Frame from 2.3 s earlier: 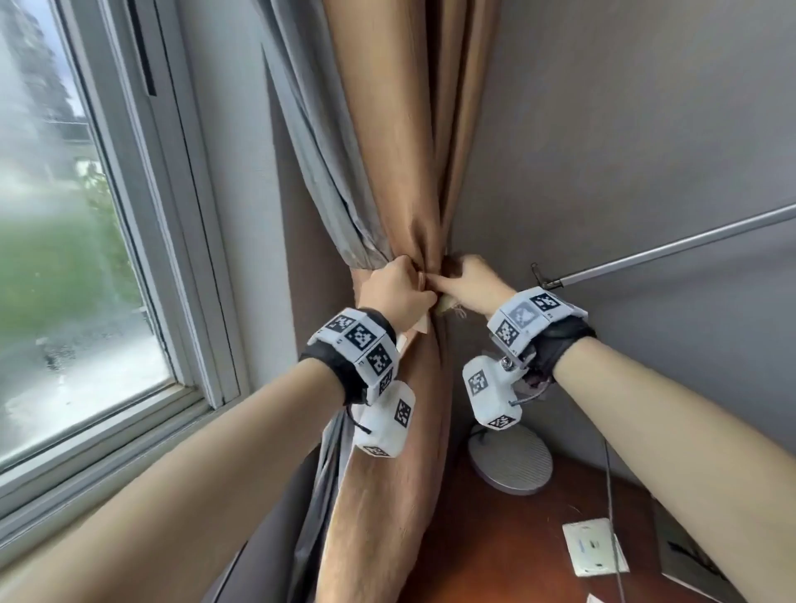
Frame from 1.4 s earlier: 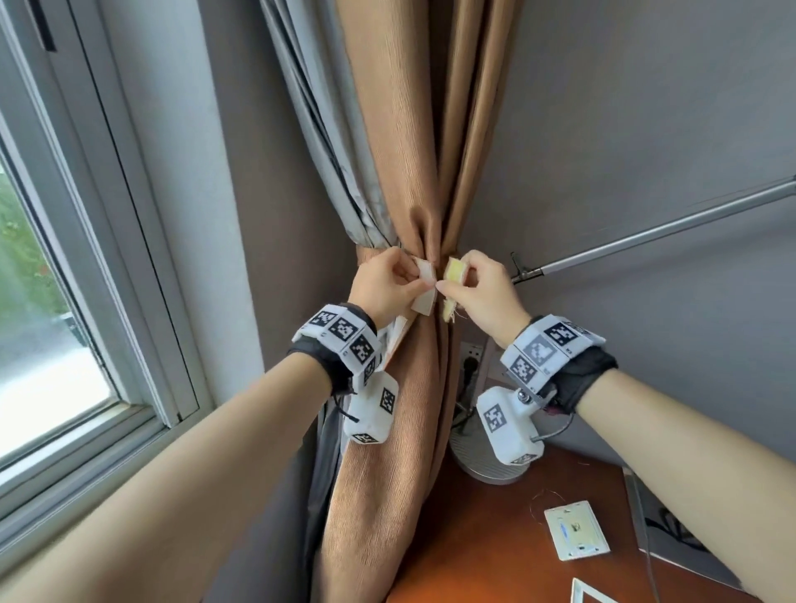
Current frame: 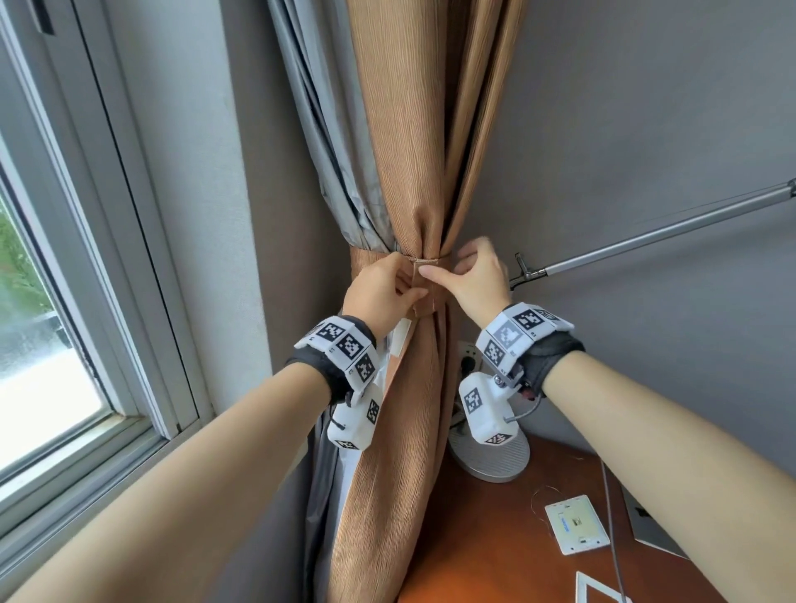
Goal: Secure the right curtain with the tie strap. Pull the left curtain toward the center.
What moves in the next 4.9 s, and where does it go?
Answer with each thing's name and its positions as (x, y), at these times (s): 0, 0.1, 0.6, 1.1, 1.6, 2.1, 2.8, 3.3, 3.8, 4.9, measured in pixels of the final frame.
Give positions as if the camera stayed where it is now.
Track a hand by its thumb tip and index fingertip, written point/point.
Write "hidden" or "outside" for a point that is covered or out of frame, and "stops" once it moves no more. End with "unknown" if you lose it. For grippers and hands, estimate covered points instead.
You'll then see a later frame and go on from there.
brown curtain with gray lining: (410, 242) (407, 242) (375, 241) (376, 246) (372, 257) (362, 270) hidden hidden hidden hidden
brown fabric tie strap: (413, 279) (407, 276) (367, 281) (366, 278) (362, 285) (351, 313) hidden hidden hidden hidden
left hand: (423, 290)/(412, 279) (423, 302)/(403, 281) (383, 302)/(316, 255) (385, 294)/(323, 261) (381, 303)/(326, 277) (359, 338)/(301, 302) unknown
right hand: (422, 266)/(455, 255) (415, 266)/(459, 235) (371, 269)/(400, 235) (373, 262)/(392, 253) (367, 280)/(394, 243) (359, 299)/(397, 262) unknown

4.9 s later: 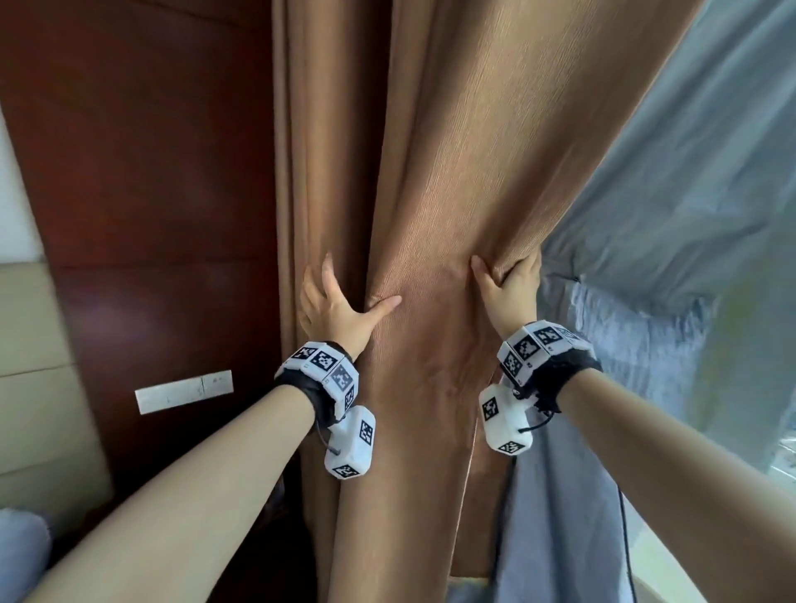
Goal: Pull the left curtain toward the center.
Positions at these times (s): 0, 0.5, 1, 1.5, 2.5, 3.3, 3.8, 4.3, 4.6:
brown curtain with gray lining: (429, 286) (340, 234) (286, 212) (300, 220) (345, 268) (321, 258) (314, 231) (319, 228) (338, 228)
left hand: (399, 295)/(325, 254) (340, 260)/(279, 230) (303, 235)/(259, 212) (311, 235)/(290, 219) (377, 286)/(326, 235) (321, 252)/(281, 224) (343, 238)/(345, 236) (350, 249)/(335, 221) (366, 247)/(358, 230)
right hand: (472, 259)/(533, 236) (390, 237)/(429, 221) (344, 215)/(368, 206) (349, 221)/(365, 212) (413, 275)/(446, 247) (397, 275)/(454, 256) (318, 229)/(369, 218) (349, 230)/(369, 218) (357, 230)/(375, 226)

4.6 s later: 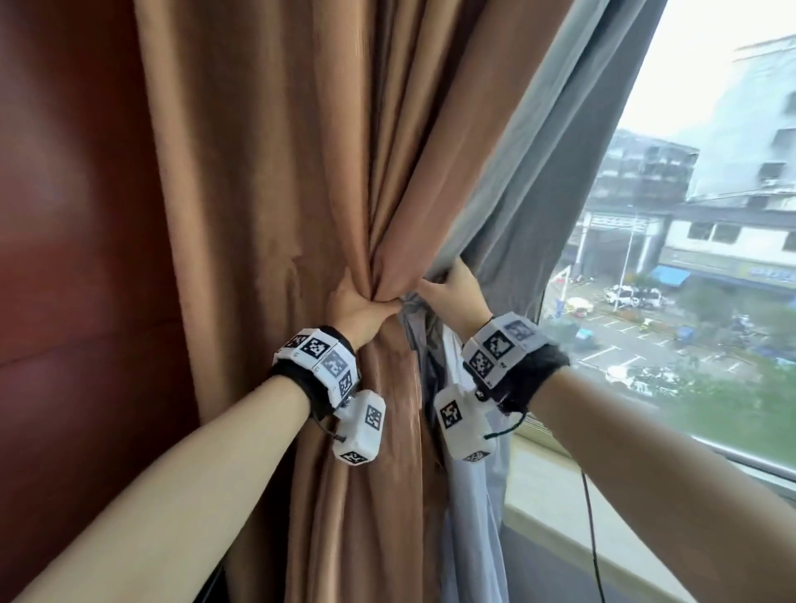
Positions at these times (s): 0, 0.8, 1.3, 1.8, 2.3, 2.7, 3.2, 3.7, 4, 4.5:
brown curtain with gray lining: (379, 286) (356, 299) (291, 273) (309, 267) (334, 276) (344, 281) (325, 288) (349, 275) (356, 268) (358, 280)
left hand: (402, 303)/(370, 269) (384, 325)/(369, 288) (256, 271)/(171, 241) (293, 266)/(289, 261) (346, 291)/(317, 266) (343, 305)/(328, 280) (353, 321)/(358, 291) (330, 292)/(274, 259) (341, 295)/(327, 273) (379, 305)/(383, 290)
right hand: (398, 278)/(417, 265) (380, 260)/(418, 232) (305, 241)/(389, 203) (307, 236)/(382, 198) (332, 248)/(373, 216) (390, 258)/(483, 221) (322, 291)/(327, 267) (355, 261)/(373, 243) (364, 266)/(378, 241) (361, 273)/(364, 245)

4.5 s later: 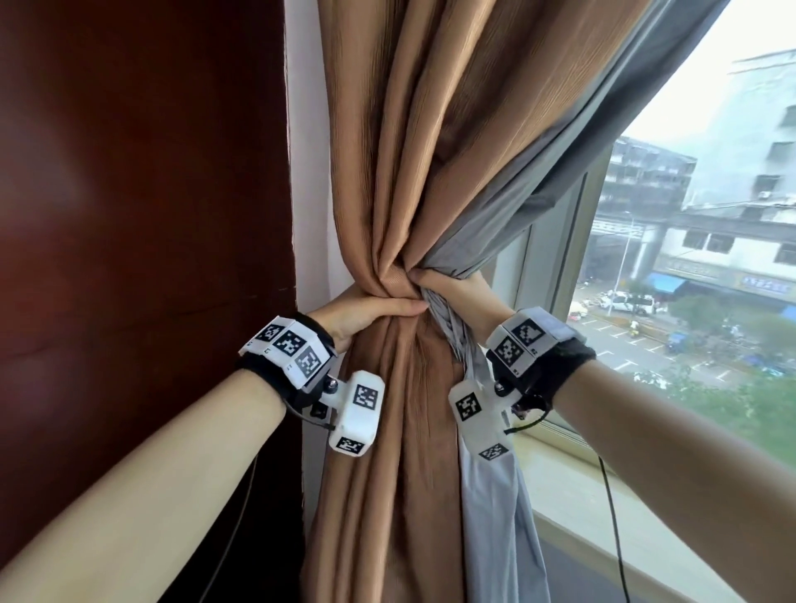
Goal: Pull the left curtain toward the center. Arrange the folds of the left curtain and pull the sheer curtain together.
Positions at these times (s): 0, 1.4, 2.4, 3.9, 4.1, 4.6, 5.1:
brown curtain with gray lining: (404, 280) (446, 292) (431, 313) (426, 295) (429, 293) (410, 295) (386, 297)
brown fabric tie strap: hidden hidden (503, 483) (571, 342) (542, 337) (467, 365) (437, 376)
left hand: (427, 306)/(426, 291) (465, 301)/(450, 280) (453, 297)/(434, 279) (437, 300)/(429, 280) (437, 302)/(432, 286) (418, 311)/(415, 288) (402, 316)/(399, 291)
right hand: (409, 272)/(412, 244) (451, 277)/(464, 256) (481, 384)/(468, 389) (553, 312)/(562, 310) (548, 301)/(544, 300) (458, 304)/(444, 301) (422, 316)/(418, 316)

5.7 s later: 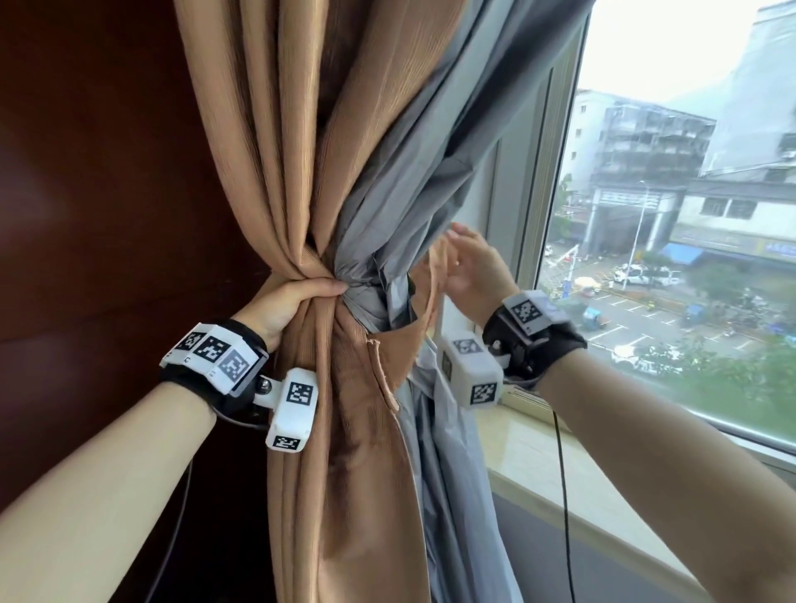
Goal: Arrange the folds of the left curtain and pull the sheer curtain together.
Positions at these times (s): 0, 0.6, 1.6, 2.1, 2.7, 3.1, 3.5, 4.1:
brown curtain with gray lining: (336, 280) (320, 277) (338, 277) (337, 276) (403, 255) (407, 253) (408, 252) (400, 255)
brown fabric tie strap: (420, 311) (397, 356) (404, 352) (397, 359) hidden hidden hidden hidden
left hand: (349, 290)/(349, 268) (331, 290)/(333, 267) (347, 288)/(347, 267) (349, 287)/(350, 268) (424, 292)/(377, 256) (355, 278)/(366, 276) (360, 265)/(294, 245) (365, 274)/(367, 269)
right hand: (435, 240)/(439, 230) (400, 302)/(396, 313) (376, 285)/(373, 293) (392, 269)/(384, 268) (356, 263)/(398, 233) (384, 255)/(420, 231) (384, 257)/(419, 234) (380, 262)/(413, 237)

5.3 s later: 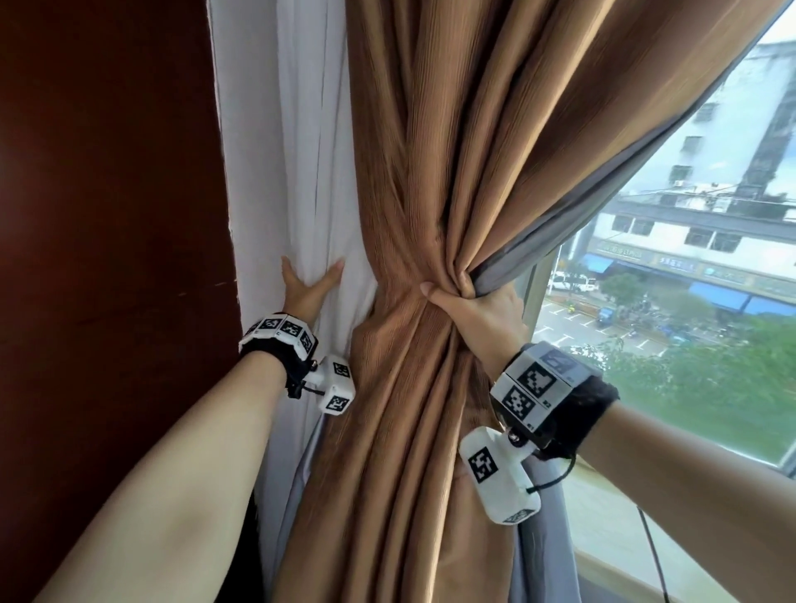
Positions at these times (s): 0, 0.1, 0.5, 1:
brown curtain with gray lining: (442, 283) (443, 285) (440, 283) (416, 311)
white sheer curtain: (321, 236) (333, 243) (352, 249) (385, 281)
left hand: (345, 261)/(295, 259) (353, 269)/(333, 263) (375, 265)/(397, 292) (438, 328)/(403, 295)
right hand: (416, 278)/(465, 267) (415, 275)/(466, 266) (421, 273)/(474, 261) (393, 313)/(426, 271)

